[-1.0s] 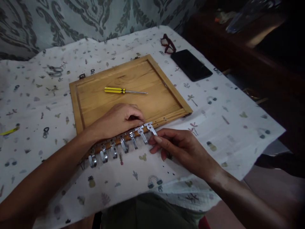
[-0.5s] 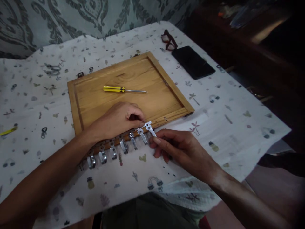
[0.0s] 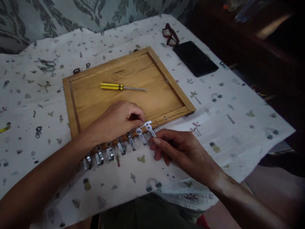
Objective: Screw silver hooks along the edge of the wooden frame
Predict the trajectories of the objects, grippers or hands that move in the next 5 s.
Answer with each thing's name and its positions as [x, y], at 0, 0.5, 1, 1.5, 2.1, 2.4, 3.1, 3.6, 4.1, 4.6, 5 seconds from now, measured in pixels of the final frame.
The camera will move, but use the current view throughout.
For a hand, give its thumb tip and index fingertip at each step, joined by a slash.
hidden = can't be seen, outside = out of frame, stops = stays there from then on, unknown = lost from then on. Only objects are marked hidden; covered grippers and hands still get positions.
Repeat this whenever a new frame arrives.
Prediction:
right hand: [150, 138]/[152, 150] [149, 139]/[152, 151] [149, 139]/[153, 152] [149, 138]/[155, 152] [155, 140]/[149, 127] [155, 140]/[147, 127] [154, 140]/[146, 130] [154, 139]/[147, 131] [155, 139]/[146, 130] [156, 140]/[149, 139] [156, 140]/[147, 136]

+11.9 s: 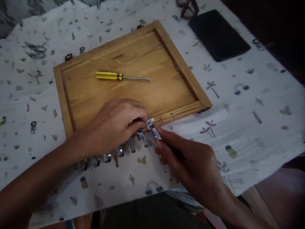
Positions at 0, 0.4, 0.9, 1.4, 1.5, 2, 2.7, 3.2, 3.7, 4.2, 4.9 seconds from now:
right hand: [158, 142]/[148, 126] [158, 143]/[148, 127] [158, 143]/[148, 129] [159, 143]/[152, 143] [159, 142]/[152, 144] [160, 143]/[152, 145] [163, 141]/[157, 137] [159, 139]/[156, 134] [155, 141]/[155, 137] [156, 140]/[155, 146] [157, 142]/[154, 146]

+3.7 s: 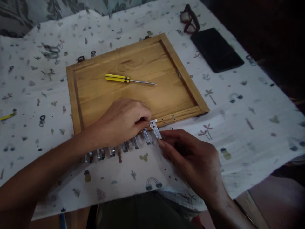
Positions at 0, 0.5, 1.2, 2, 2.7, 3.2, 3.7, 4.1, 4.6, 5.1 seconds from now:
left hand: [147, 121]/[145, 128] [148, 121]/[145, 127] [148, 120]/[146, 128] [149, 119]/[144, 131] [147, 121]/[145, 128] [147, 124]/[147, 123] [147, 115]/[147, 114] [150, 115]/[155, 112] unknown
right hand: [158, 139]/[158, 136] [159, 138]/[158, 143] [160, 140]/[157, 144] [162, 141]/[158, 144] [160, 138]/[157, 142] [146, 121]/[147, 121] [50, 79]/[56, 85] [49, 86]/[49, 78] [50, 81]/[50, 73] [34, 67]/[42, 63]

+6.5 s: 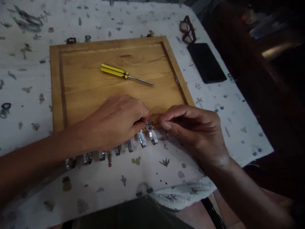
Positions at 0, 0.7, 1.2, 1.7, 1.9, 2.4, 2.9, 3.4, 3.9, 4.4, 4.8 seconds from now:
yellow-handled screwdriver: [126, 75] [126, 75] [126, 75] [126, 75] [126, 75] [126, 75] [126, 75] [126, 75] [126, 75] [126, 75] [129, 66]
small screw: [158, 123] [150, 126] [150, 127] [150, 127] [150, 127] [150, 127] [150, 126] [149, 125] hidden hidden hidden
left hand: [143, 122]/[137, 128] [139, 120]/[137, 125] [140, 120]/[136, 124] [140, 122]/[136, 128] [139, 121]/[137, 128] [140, 121]/[137, 126] [138, 122]/[136, 129] [140, 123]/[142, 127] [142, 122]/[142, 124] [140, 122]/[141, 125] [140, 124]/[141, 127]
right hand: [157, 122]/[161, 122] [152, 128]/[148, 130] [152, 131]/[148, 133] [153, 131]/[146, 133] [152, 131]/[145, 133] [151, 131]/[147, 131] [154, 128]/[150, 129] [155, 120]/[154, 122] [149, 116]/[146, 117] [123, 78]/[118, 75] [121, 67]/[124, 67]

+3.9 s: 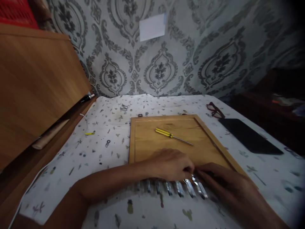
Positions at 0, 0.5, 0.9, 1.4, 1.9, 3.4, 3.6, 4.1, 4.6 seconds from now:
yellow-handled screwdriver: [171, 136] [171, 136] [174, 131] [243, 174] [233, 176] [228, 180] [230, 177] [223, 178] [223, 180]
left hand: [189, 174]/[188, 177] [187, 173]/[188, 178] [187, 175]/[188, 179] [182, 173]/[185, 180] stops
right hand: [196, 170]/[192, 171] [172, 139]/[167, 135] [170, 132]/[172, 133] [243, 175]/[246, 175] [228, 176]/[229, 171] [225, 184]/[257, 175] [231, 180]/[261, 171] [235, 178]/[230, 157] [217, 175]/[228, 166]

